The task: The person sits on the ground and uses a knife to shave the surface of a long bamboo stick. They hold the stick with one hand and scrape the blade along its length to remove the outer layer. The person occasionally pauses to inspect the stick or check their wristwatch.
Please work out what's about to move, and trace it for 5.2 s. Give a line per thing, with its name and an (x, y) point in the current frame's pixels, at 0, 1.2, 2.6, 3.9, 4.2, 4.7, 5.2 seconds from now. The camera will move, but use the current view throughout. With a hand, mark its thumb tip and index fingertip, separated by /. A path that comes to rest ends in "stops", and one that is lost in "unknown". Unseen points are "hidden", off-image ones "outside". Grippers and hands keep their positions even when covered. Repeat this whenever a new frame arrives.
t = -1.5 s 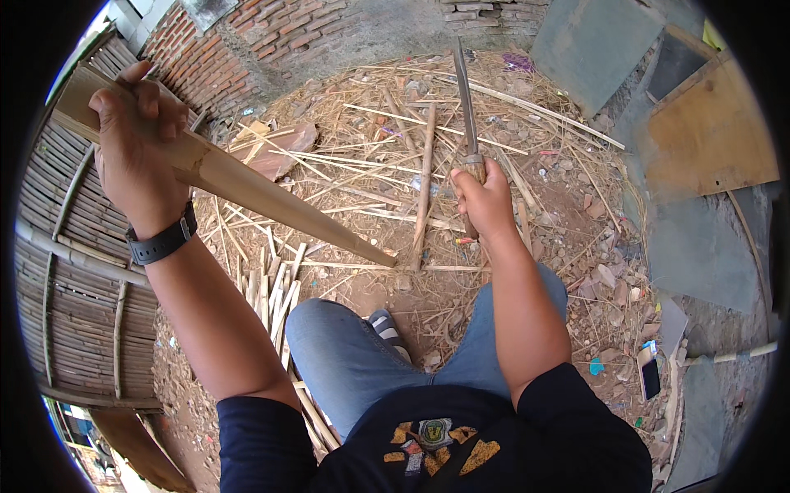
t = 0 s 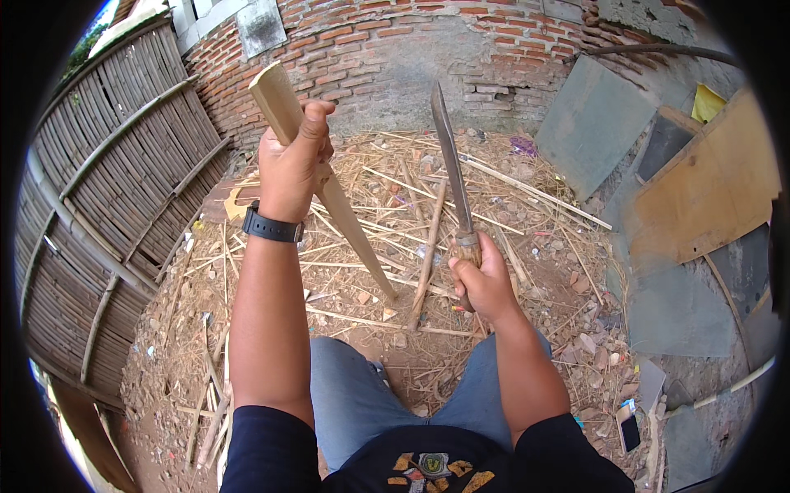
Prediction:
machete with wooden handle: (458, 197) (294, 89) (225, 140) (180, 134) (182, 128) (247, 110) (242, 100)
flat split bamboo slat: (331, 195) (331, 215) (344, 185) (340, 206) (341, 200) (360, 170) (329, 187)
thick round bamboo pole: hidden (466, 338) hidden (480, 313) (481, 313) (496, 313) (581, 217)
left hand: (314, 105)/(329, 111) (273, 127)/(307, 147) (212, 159)/(249, 186) (167, 156)/(199, 162) (170, 153)/(203, 159) (226, 122)/(254, 153) (235, 101)/(251, 141)
right hand: (454, 259)/(453, 241) (312, 180)/(380, 89) (338, 209)/(339, 198) (510, 401)/(523, 395) (506, 405)/(511, 404) (517, 396)/(530, 394) (596, 358)/(606, 350)

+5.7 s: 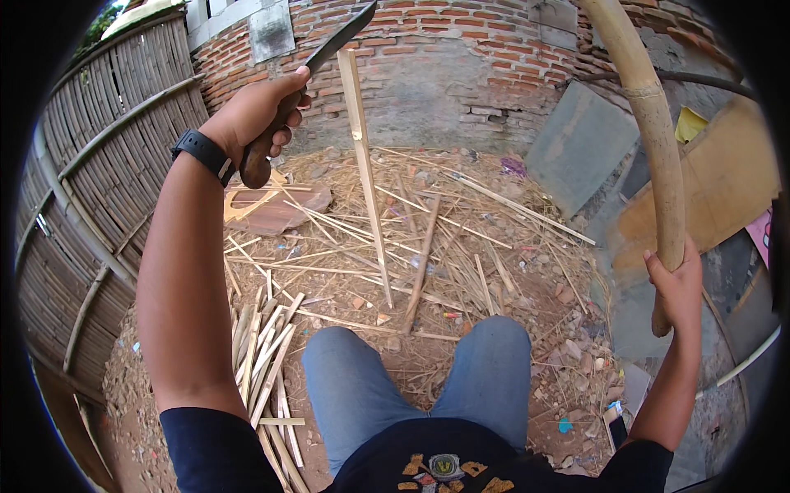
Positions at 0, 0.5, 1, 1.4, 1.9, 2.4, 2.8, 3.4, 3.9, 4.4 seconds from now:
machete with wooden handle: (305, 74) (304, 75) (305, 79) (303, 79) (304, 76) (304, 78) (298, 80) (287, 90) (285, 91) (280, 102)
flat split bamboo slat: (367, 179) (366, 178) (360, 179) (362, 181) (360, 182) (355, 183) (351, 181) (339, 185) stops
thick round bamboo pole: (658, 142) (579, 142) (545, 141) (542, 157) (592, 124) (566, 124) (593, 117) (541, 117) (504, 130) (488, 145)
left hand: (310, 69)/(304, 107) (313, 69)/(307, 105) (314, 70)/(310, 105) (310, 69)/(309, 104) (313, 67)/(311, 102) (311, 72)/(310, 106) (308, 73)/(305, 108) (297, 84)/(294, 117) (298, 92)/(291, 118) (285, 104)/(279, 128)
right hand: (651, 255)/(660, 234) (620, 268)/(628, 247) (613, 272)/(623, 240) (582, 293)/(590, 265) (613, 229)/(629, 199) (602, 242)/(615, 211) (601, 217)/(615, 190) (590, 227)/(604, 197) (583, 244)/(597, 213) (553, 270)/(563, 241)

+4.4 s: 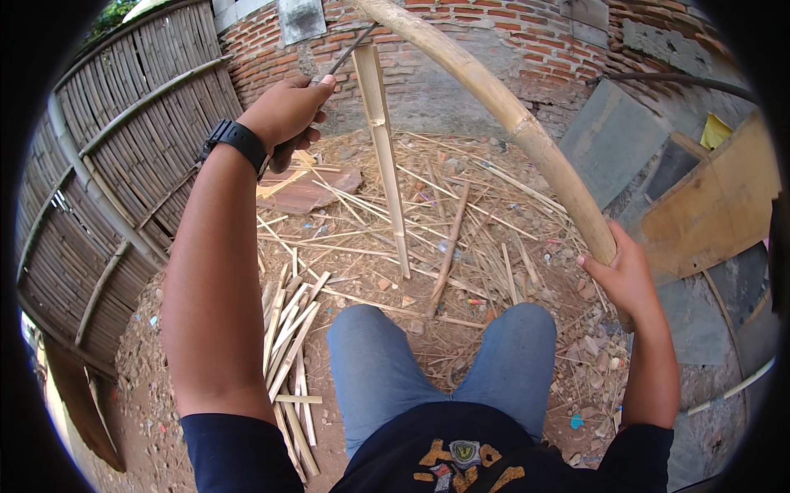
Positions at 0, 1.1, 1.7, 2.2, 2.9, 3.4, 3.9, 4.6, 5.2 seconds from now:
machete with wooden handle: (328, 76) (311, 75) (326, 73) (325, 88) (327, 96) (341, 116) (341, 115) (347, 138) (369, 148)
thick round bamboo pole: (528, 133) (637, 98) (608, 93) (527, 110) (619, 105) (504, 144) (666, 102) (483, 160) (484, 170)
left hand: (334, 78)/(325, 102) (312, 66)/(316, 101) (325, 67)/(329, 100) (324, 84)/(325, 116) (325, 92)/(330, 123) (340, 117)/(341, 148) (338, 117)/(340, 148) (342, 145)/(344, 172) (361, 152)/(358, 177)
right hand: (585, 258)/(595, 231) (637, 179)/(644, 144) (632, 190)/(639, 158) (607, 218)/(607, 185) (602, 181)/(612, 156) (571, 254)/(577, 226) (625, 175)/(636, 158) (541, 280)/(544, 254) (558, 266)/(564, 234)

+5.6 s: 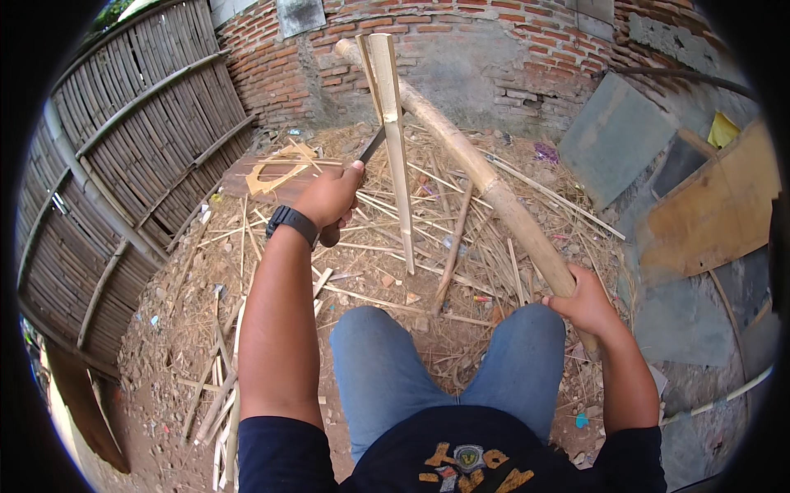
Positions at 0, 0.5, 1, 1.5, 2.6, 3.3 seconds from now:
machete with wooden handle: (367, 155) (366, 156) (370, 184) (382, 182) (385, 189) (385, 204)
thick round bamboo pole: (491, 187) (626, 126) (485, 213) (599, 152) (601, 170) (510, 229)
left hand: (362, 163)/(360, 189) (362, 164)/(361, 190) (365, 194)/(362, 217) (376, 191)/(373, 213) (378, 199)/(375, 218) (378, 213)/(373, 231)
right hand: (554, 300)/(559, 277) (599, 242)/(609, 214) (539, 315)/(547, 291) (588, 267)/(600, 239) (586, 280)/(596, 260) (551, 336)/(558, 320)

